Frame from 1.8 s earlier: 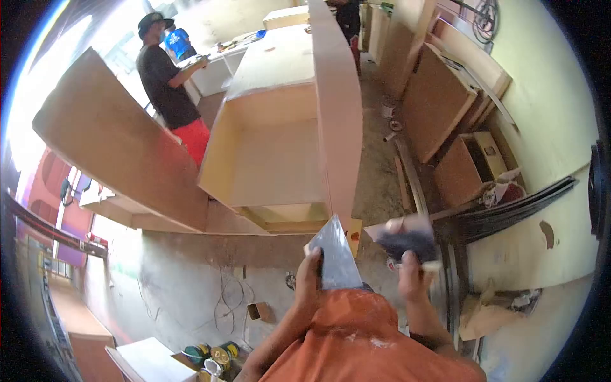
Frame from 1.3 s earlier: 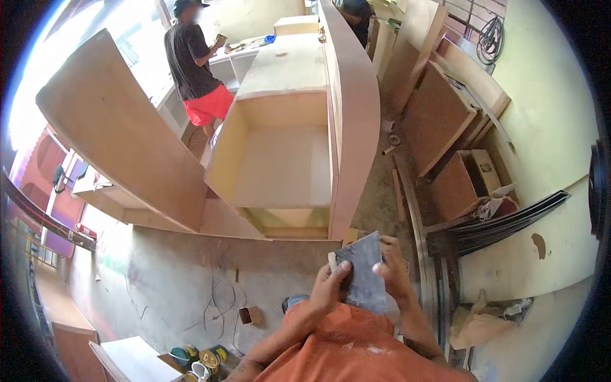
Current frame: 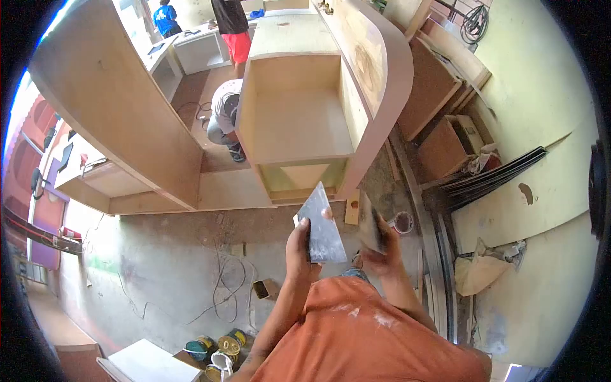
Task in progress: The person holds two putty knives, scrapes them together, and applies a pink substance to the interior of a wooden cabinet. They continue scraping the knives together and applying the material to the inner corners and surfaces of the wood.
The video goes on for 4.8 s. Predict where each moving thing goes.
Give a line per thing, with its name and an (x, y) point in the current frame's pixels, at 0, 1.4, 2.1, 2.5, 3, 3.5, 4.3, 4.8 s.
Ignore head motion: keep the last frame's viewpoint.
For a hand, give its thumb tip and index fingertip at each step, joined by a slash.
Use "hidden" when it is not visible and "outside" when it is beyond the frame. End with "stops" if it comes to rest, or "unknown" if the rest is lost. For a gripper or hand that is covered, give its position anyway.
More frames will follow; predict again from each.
wide steel putty knife: (321, 227) (322, 234) (299, 232) (354, 274) (326, 252) (346, 249) (374, 269) (380, 274)
dark putty knife with pink-coated edge: (369, 224) (324, 265) (346, 257) (391, 211) (394, 200) (398, 187) (405, 282) (414, 235)
left hand: (306, 221)/(320, 218) (321, 235)/(335, 235) (280, 245)/(275, 236) (332, 284)/(336, 276) (299, 253)/(310, 243) (324, 263)/(330, 246) (366, 273)/(374, 269) (378, 274)/(392, 274)
right hand: (379, 237)/(365, 234) (342, 267)/(337, 257) (353, 258)/(347, 257) (399, 212)/(398, 203) (355, 241)/(348, 229) (396, 227)/(379, 219) (406, 270)/(407, 266) (415, 236)/(413, 238)

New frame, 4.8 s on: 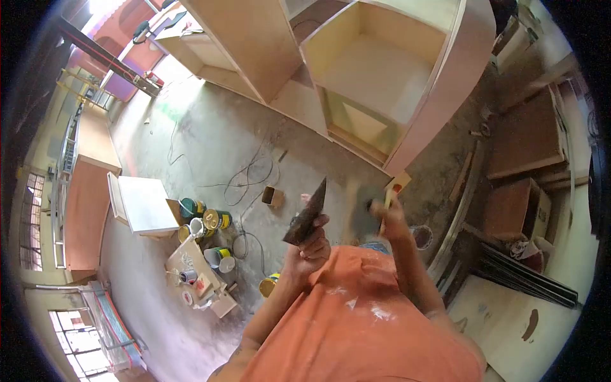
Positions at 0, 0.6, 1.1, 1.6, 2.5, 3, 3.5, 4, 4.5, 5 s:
wide steel putty knife: (306, 215) (337, 213) (305, 207) (309, 215) (284, 188) (304, 196) (274, 209) (297, 206) (288, 207) (303, 208)
dark putty knife with pink-coated edge: (365, 211) (361, 206) (350, 160) (339, 188) (351, 171) (356, 128) (329, 183) (330, 191) (315, 203) (326, 222)
left hand: (307, 216)/(314, 224) (330, 198)/(338, 203) (302, 198)/(311, 204) (308, 202)/(321, 208) (280, 201)/(278, 187) (284, 202)/(287, 189) (252, 214)/(260, 204) (293, 213)/(292, 214) (271, 210)/(281, 208) (288, 210)/(296, 206)
right hand: (363, 211)/(363, 213) (367, 195)/(363, 179) (354, 190)/(345, 170) (342, 194)/(336, 177) (354, 183)/(351, 170) (370, 139)/(366, 142) (338, 197)/(344, 202) (335, 188)/(335, 193) (311, 214)/(304, 199) (327, 215)/(318, 199)

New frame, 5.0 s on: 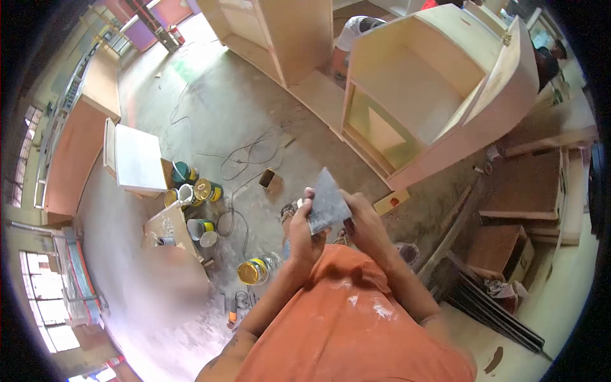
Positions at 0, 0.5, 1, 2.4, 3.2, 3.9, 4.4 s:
wide steel putty knife: (326, 202) (334, 200) (346, 199) (366, 207) (392, 226) (377, 210) (322, 153)
dark putty knife with pink-coated edge: (347, 222) (371, 226) (368, 203) hidden hidden (419, 195) (379, 193)
left hand: (310, 200)/(319, 198) (318, 197)/(325, 198) (326, 196)/(334, 196) (348, 194)/(355, 196) (376, 209)/(382, 210) (362, 198)/(369, 207) (292, 166)/(301, 163)
right hand: (349, 215)/(345, 197) (386, 213)/(375, 225) (372, 209)/(370, 213) (378, 208)/(377, 194) (373, 217)/(370, 210) (417, 199)/(412, 200) (377, 204)/(374, 211)

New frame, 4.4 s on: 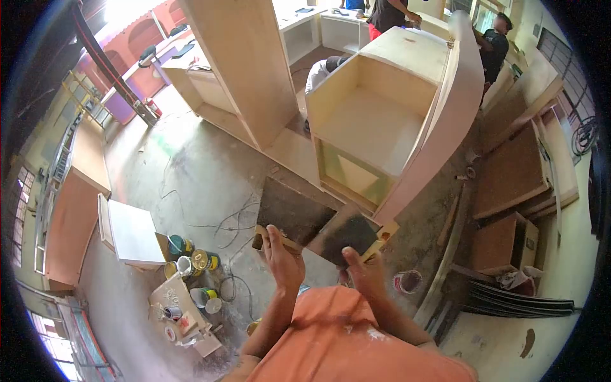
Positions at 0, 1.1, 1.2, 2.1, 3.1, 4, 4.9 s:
wide steel putty knife: (291, 215) (333, 247) (332, 245) (338, 245) (332, 237) (321, 257) (326, 271)
dark putty knife with pink-coated edge: (347, 239) (363, 248) (388, 236) (362, 243) (396, 234) (359, 238) (379, 210)
left hand: (268, 231)/(275, 227) (316, 248)/(323, 248) (316, 247)/(324, 248) (324, 246)/(332, 246) (320, 240)/(329, 245) (308, 249)/(318, 250) (319, 274)/(313, 273)
right hand: (347, 249)/(347, 255) (364, 261)/(364, 254) (372, 250)/(374, 245) (361, 252)/(365, 242) (392, 242)/(388, 244) (367, 240)/(361, 245) (383, 212)/(383, 219)

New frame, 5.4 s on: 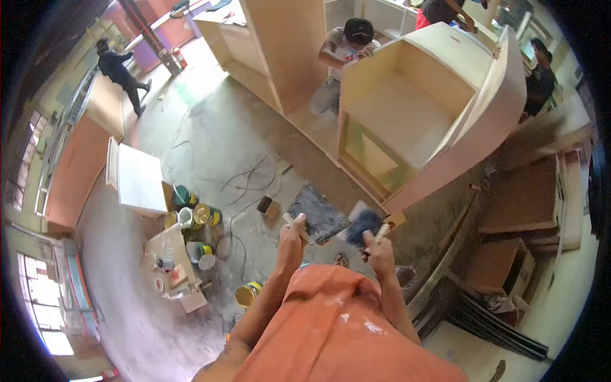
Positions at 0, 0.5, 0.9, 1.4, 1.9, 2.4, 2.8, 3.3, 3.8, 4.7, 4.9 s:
wide steel putty knife: (316, 214) (326, 228) (319, 226) (348, 215) (343, 272) (315, 263) (314, 315) (321, 292) (334, 274) (383, 260) (387, 261)
dark putty knife with pink-coated edge: (365, 226) (397, 208) (372, 226) (344, 242) (413, 257) (358, 289) (400, 306) (355, 318) (328, 293) (375, 279) (378, 279)
left hand: (299, 218)/(307, 228) (317, 229)/(313, 239) (312, 227)/(321, 232) (337, 229)/(340, 240) (336, 269)/(322, 260) (300, 254)/(307, 265) (309, 313)/(305, 305) (311, 285)/(317, 291) (321, 269)/(333, 271) (372, 253)/(380, 256) (379, 254)/(387, 257)
right hand: (368, 233)/(366, 246) (406, 216)/(398, 229) (378, 232)/(368, 242) (351, 253)/(348, 259) (411, 264)/(401, 272) (348, 299)/(342, 303) (389, 314)/(380, 318) (346, 328)/(340, 327) (353, 318)/(349, 315) (415, 298)/(412, 292) (408, 298)/(408, 295)

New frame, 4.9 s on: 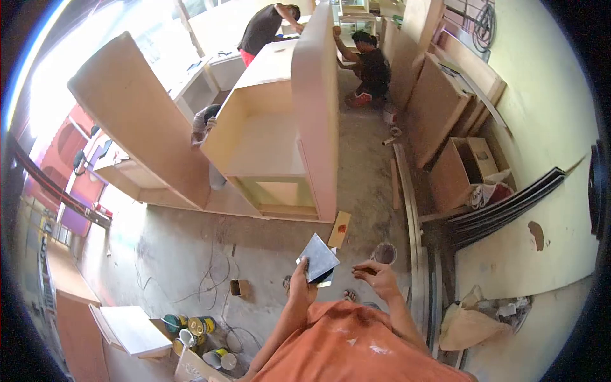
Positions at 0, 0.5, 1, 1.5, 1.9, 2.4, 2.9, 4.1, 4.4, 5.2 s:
wide steel putty knife: (318, 257) (316, 254) (310, 261) (313, 261) (317, 261) (326, 261) (331, 258) (351, 274) (340, 262) (376, 275)
dark putty knife with pink-coated edge: (324, 275) (320, 272) (312, 279) (316, 279) (319, 278) (344, 260) (362, 263) (390, 261) (397, 260) hidden
left hand: (305, 257)/(316, 254) (303, 254)/(314, 252) (297, 263)/(307, 260) (300, 262)/(310, 260) (302, 261)/(313, 259) (303, 262)/(315, 258) (312, 260)/(322, 259) (333, 269)/(342, 274) (325, 259)/(335, 262) (361, 268)/(368, 277)
right hand: (360, 270)/(357, 268) (353, 272)/(354, 270) (356, 270)/(350, 266) (362, 267)/(357, 268) (368, 259)/(359, 269) (342, 286)/(336, 279) (355, 273)/(357, 259) (352, 266)/(347, 257) (397, 262)/(387, 258) (384, 269)/(374, 267)

